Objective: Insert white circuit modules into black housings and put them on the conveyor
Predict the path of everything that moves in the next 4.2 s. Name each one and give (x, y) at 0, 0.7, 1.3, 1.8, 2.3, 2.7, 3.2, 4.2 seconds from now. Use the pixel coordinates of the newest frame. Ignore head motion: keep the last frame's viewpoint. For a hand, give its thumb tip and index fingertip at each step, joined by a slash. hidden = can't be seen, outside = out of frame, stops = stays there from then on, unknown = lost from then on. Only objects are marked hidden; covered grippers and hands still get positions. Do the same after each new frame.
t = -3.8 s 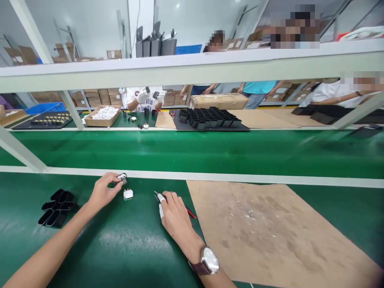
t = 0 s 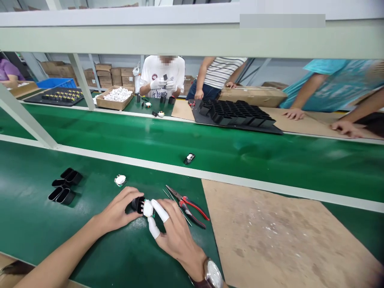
black plastic housing: (137, 205) (137, 208) (138, 208) (138, 207) (137, 209) (137, 210) (135, 215) (137, 214)
left hand: (140, 212)/(144, 195) (142, 214)/(147, 198) (144, 214)/(148, 199) (142, 213)/(147, 198) (143, 214)/(148, 198) (142, 213)/(148, 200) (141, 221)/(151, 209) (140, 217)/(147, 209)
right hand: (156, 215)/(152, 200) (153, 216)/(149, 197) (154, 215)/(148, 197) (154, 215)/(150, 197) (152, 217)/(148, 206) (147, 220)/(144, 218) (148, 219)/(142, 206) (153, 215)/(147, 201)

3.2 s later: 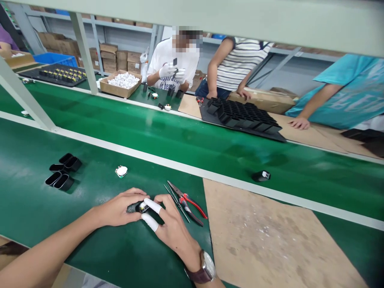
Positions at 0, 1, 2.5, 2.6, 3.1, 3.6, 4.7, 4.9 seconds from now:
metal tweezers: (178, 204) (178, 204) (152, 201) (152, 201) (153, 205) stops
left hand: (141, 214)/(152, 203) (141, 209)/(148, 202) (145, 216)/(148, 197) (145, 217)/(148, 197) (145, 216)/(149, 197) (142, 210)/(152, 191) stops
right hand: (149, 212)/(145, 200) (155, 209)/(151, 195) (165, 212)/(157, 213) (165, 212)/(158, 215) (165, 215)/(159, 223) (165, 215)/(161, 224) (161, 212)/(157, 221) (162, 212)/(158, 221)

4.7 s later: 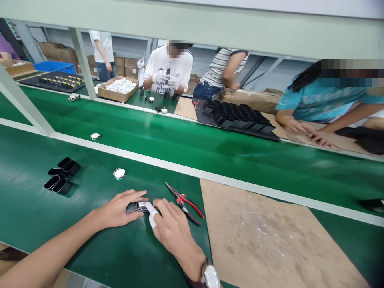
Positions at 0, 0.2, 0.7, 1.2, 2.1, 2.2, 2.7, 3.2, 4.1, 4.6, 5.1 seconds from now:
white circuit module: (143, 206) (142, 206) (143, 205) (140, 204) (136, 202) (136, 203) (138, 202) (154, 210) (170, 172) (178, 153) (178, 153)
black plastic housing: (135, 207) (135, 207) (135, 206) (133, 206) (130, 204) (130, 205) (131, 204) (148, 211) (167, 175) (177, 156) (177, 156)
metal tweezers: (149, 207) (150, 206) (157, 199) (167, 196) stops
white circuit module: (95, 136) (95, 136) (95, 136) (95, 136) (95, 136) (95, 136) (95, 136) (95, 136) (95, 136) (239, 167) (181, 220)
left hand: (141, 212)/(149, 191) (140, 212)/(149, 191) (140, 212)/(148, 192) (139, 212)/(148, 192) (140, 212)/(147, 191) (140, 212)/(147, 191) (140, 212)/(147, 190) (141, 211)/(141, 215) (143, 144)/(140, 140) (182, 155)/(183, 148) (148, 205)/(154, 188)
right hand: (158, 212)/(155, 221) (160, 213)/(156, 221) (167, 207)/(158, 205) (154, 212)/(146, 204) (148, 213)/(140, 201) (148, 213)/(142, 202) (150, 212)/(144, 201) (160, 203)/(157, 194) (168, 205)/(164, 198) (166, 206)/(167, 195) (165, 202)/(161, 198)

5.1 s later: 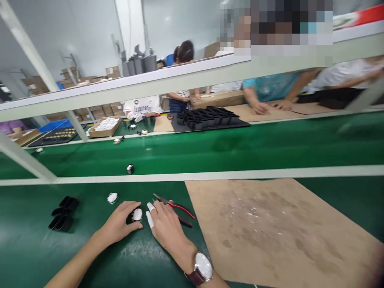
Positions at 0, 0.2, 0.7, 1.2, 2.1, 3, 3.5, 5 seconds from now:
white circuit module: (137, 214) (146, 217) (151, 218) (154, 221) (162, 233) (158, 229) (156, 236) (150, 236)
black plastic housing: (64, 224) (64, 224) (74, 220) (121, 208) (122, 213) (125, 221) (125, 221) (127, 226)
left hand: (140, 223)/(141, 203) (111, 219)/(110, 204) (77, 223)/(74, 224) (124, 210)/(120, 215) (123, 225)/(128, 204) (132, 232)/(130, 216) (131, 225)/(130, 213) (136, 231)/(136, 218)
right hand: (154, 215)/(150, 212) (142, 224)/(140, 216) (141, 223)/(135, 211) (140, 226)/(137, 208) (145, 221)/(138, 207) (142, 223)/(136, 205) (139, 228)/(132, 209) (132, 231)/(130, 226)

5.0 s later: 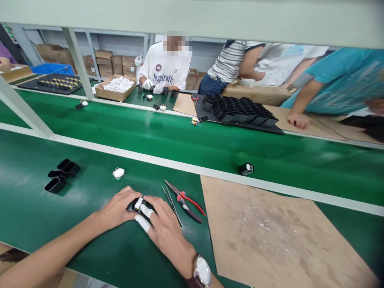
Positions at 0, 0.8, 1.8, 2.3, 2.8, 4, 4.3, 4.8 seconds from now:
metal tweezers: (172, 205) (172, 205) (172, 205) (172, 205) (172, 205) (150, 199) (151, 200) (151, 204)
left hand: (143, 213)/(144, 199) (144, 216)/(141, 209) (143, 215)/(144, 207) (143, 214)/(145, 207) (142, 213)/(145, 206) (138, 205)/(138, 200) (139, 206)/(139, 201) (141, 210)/(143, 202)
right hand: (142, 214)/(141, 209) (149, 213)/(138, 203) (145, 213)/(140, 202) (145, 214)/(136, 202) (147, 212)/(141, 198) (162, 210)/(155, 213) (161, 211)/(156, 217) (160, 213)/(157, 222)

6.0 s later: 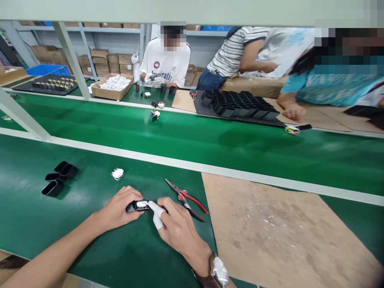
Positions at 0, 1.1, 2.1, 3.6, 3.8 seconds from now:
metal tweezers: (151, 205) (158, 197) (162, 199) (150, 203) (149, 203)
white circuit module: (142, 205) (141, 201) (140, 203) (140, 197) (140, 196)
left hand: (143, 210)/(144, 202) (140, 210)/(144, 198) (139, 209)/(142, 198) (135, 200)/(139, 194) (135, 200)/(139, 193)
right hand: (162, 213)/(158, 221) (169, 205)/(159, 198) (148, 213)/(138, 203) (160, 209)/(152, 199) (159, 210)/(152, 199)

